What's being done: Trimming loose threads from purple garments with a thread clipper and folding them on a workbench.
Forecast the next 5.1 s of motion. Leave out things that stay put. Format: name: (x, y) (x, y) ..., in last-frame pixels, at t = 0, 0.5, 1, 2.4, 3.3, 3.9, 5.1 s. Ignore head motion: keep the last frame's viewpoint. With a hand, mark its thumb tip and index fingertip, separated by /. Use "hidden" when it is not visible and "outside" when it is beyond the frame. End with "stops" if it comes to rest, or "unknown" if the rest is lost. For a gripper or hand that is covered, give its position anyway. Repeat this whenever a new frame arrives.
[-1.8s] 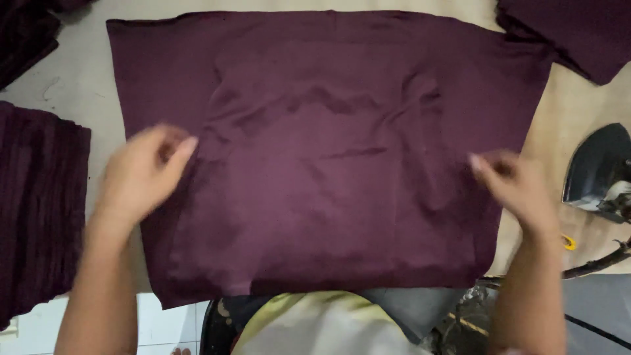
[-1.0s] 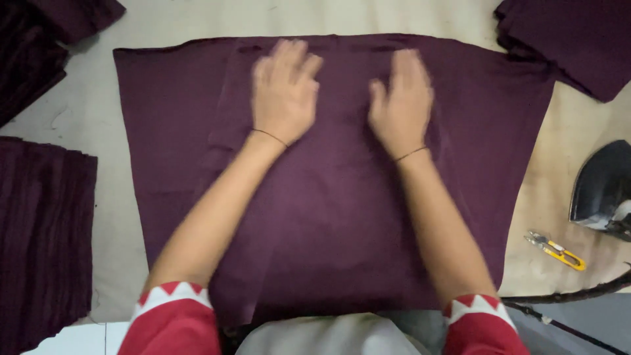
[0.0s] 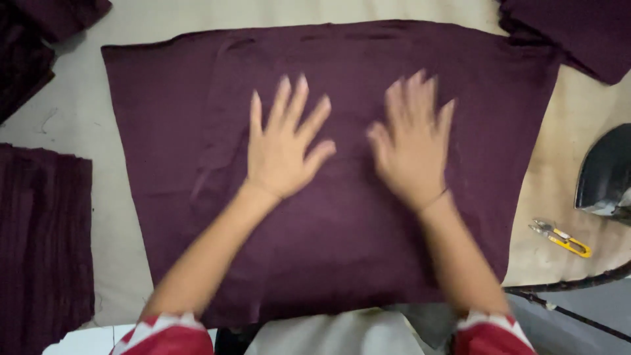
purple satin garment: (330, 168) (330, 168) (330, 168) (353, 168) (321, 175) (327, 175) (327, 175)
left hand: (331, 140)/(324, 96) (287, 161)/(284, 127) (457, 114)/(506, 103) unknown
right hand: (376, 127)/(396, 85) (354, 173)/(362, 137) (507, 258)/(551, 247) (474, 287)/(476, 281) (497, 203)/(499, 206) (501, 108)/(504, 123) (424, 92)/(452, 77)

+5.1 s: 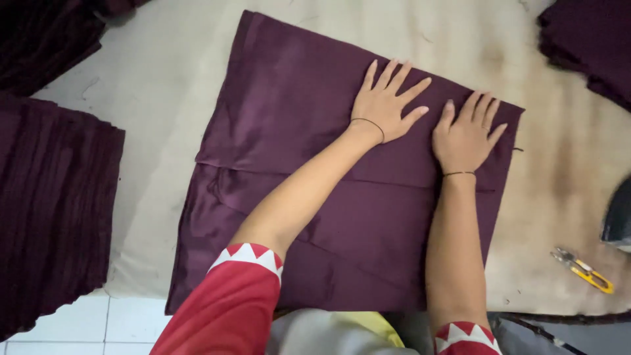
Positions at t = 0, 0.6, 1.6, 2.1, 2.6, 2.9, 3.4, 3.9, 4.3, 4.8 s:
yellow thread clipper: (584, 271) (584, 271) (584, 271) (568, 259) (424, 126) (313, 22) (250, 28) (249, 25) (254, 27) (356, 32)
left hand: (425, 108)/(428, 78) (261, 31)/(251, 12) (305, 73)/(309, 47) (303, 73)/(308, 46) (303, 74)/(306, 45) (248, 35)/(250, 23) (242, 40)/(239, 34) stops
right hand: (450, 105)/(479, 93) (449, 104)/(478, 92) (545, 196)/(575, 180) (557, 275)/(576, 251) (529, 173)/(522, 160) (320, 32)/(322, 35) (253, 37)/(270, 45) (250, 33)/(262, 44) (251, 31)/(259, 37) (350, 35)/(356, 25)

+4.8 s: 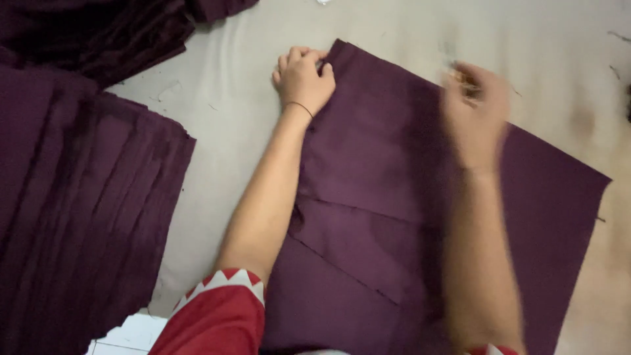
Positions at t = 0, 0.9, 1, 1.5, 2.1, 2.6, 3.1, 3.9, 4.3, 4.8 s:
purple satin garment: (419, 217) (419, 217) (409, 230) (408, 231) (403, 232) (410, 237) (419, 239) (433, 244) stops
yellow thread clipper: (463, 81) outside stops
left hand: (326, 67)/(328, 57) (227, 326)/(205, 307) (224, 335)/(211, 328) outside/(219, 349) outside/(218, 333) (220, 341)/(221, 329) (270, 310)/(269, 298) (464, 194)/(474, 159) (355, 148)/(353, 114) (226, 300)/(252, 282)
right hand: (453, 82)/(462, 72) outside outside outside (581, 282)/(575, 304) (581, 266)/(584, 268) (559, 273)/(555, 275) (537, 200)/(581, 189) (539, 201)/(583, 190) outside

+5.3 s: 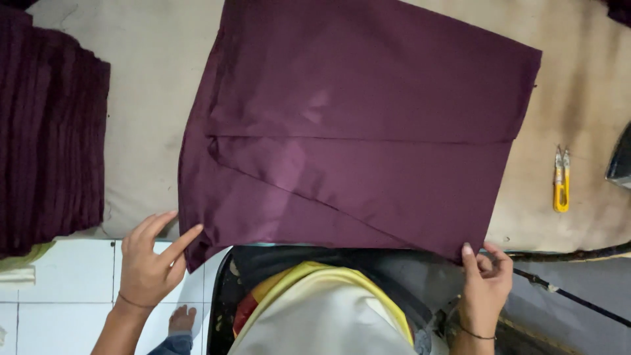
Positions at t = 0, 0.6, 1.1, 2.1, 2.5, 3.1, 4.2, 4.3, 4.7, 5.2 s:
purple satin garment: (355, 133) (349, 144) (352, 96) (364, 101) (362, 97) (359, 99) (358, 90) stops
left hand: (173, 245)/(198, 227) (151, 258)/(164, 244) outside (248, 12)/(247, 2) outside (190, 38)/(186, 23) (236, 23)/outside (232, 29)/outside (222, 26)/(232, 7) (224, 31)/(235, 12)
right hand: (470, 247)/(487, 247) (508, 280)/(501, 273) (521, 117)/(518, 132) (511, 117)/(510, 125) (510, 118)/(511, 125) (506, 119)/(510, 125) (512, 120)/(512, 126) stops

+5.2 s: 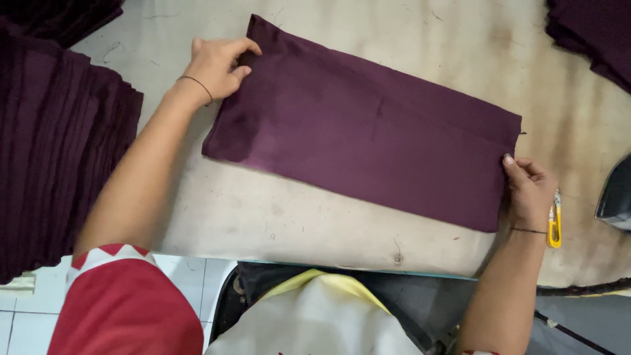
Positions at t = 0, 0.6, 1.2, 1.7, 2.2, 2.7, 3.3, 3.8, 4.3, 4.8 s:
left hand: (247, 70)/(257, 55) (253, 48)/(251, 55) (253, 47)/(252, 31) (381, 148)/(387, 111) (298, 78)/(305, 51) (327, 135)/(334, 100) (301, 113)/(295, 76) (300, 115)/(295, 74) (284, 109)/(286, 77) (303, 159)/(307, 118)
right hand: (506, 158)/(506, 164) (508, 158)/(508, 165) (507, 161)/(512, 169) (471, 144)/(497, 125) (426, 142)/(454, 121) (426, 141)/(456, 121) (399, 133)/(437, 108) (364, 146)/(385, 114) (462, 160)/(487, 135) (414, 157)/(441, 123)

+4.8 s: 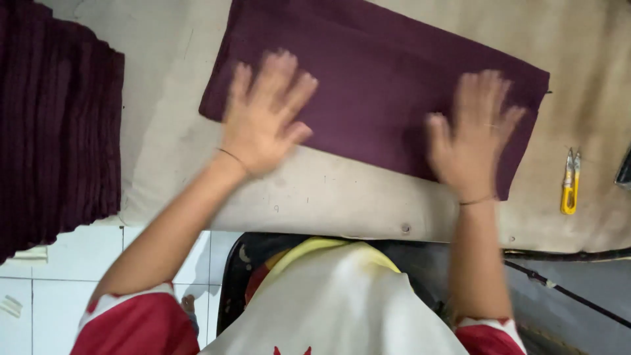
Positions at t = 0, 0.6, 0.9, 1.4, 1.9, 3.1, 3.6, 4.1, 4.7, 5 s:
purple satin garment: (373, 91) (373, 91) (373, 91) (366, 88) (341, 88) (353, 106) (351, 104) (345, 214) (344, 119) (347, 115)
left hand: (306, 122)/(309, 75) (326, 139)/(328, 95) (313, 149)/(324, 101) (229, 66)/(247, 66) (188, 15)/outside (337, 234)/(354, 226) (332, 226)/(347, 226) (278, 310)/(302, 317) (286, 60)/(285, 59) (283, 57)/(277, 41)
right hand: (428, 118)/(461, 78) (432, 139)/(453, 104) (517, 131)/(537, 103) (517, 93)/(517, 88) (467, 212)/(467, 189) (476, 192)/(469, 173) (463, 193)/(443, 185) (476, 303)/(449, 300) (418, 71)/(427, 79) (420, 86)/(426, 94)

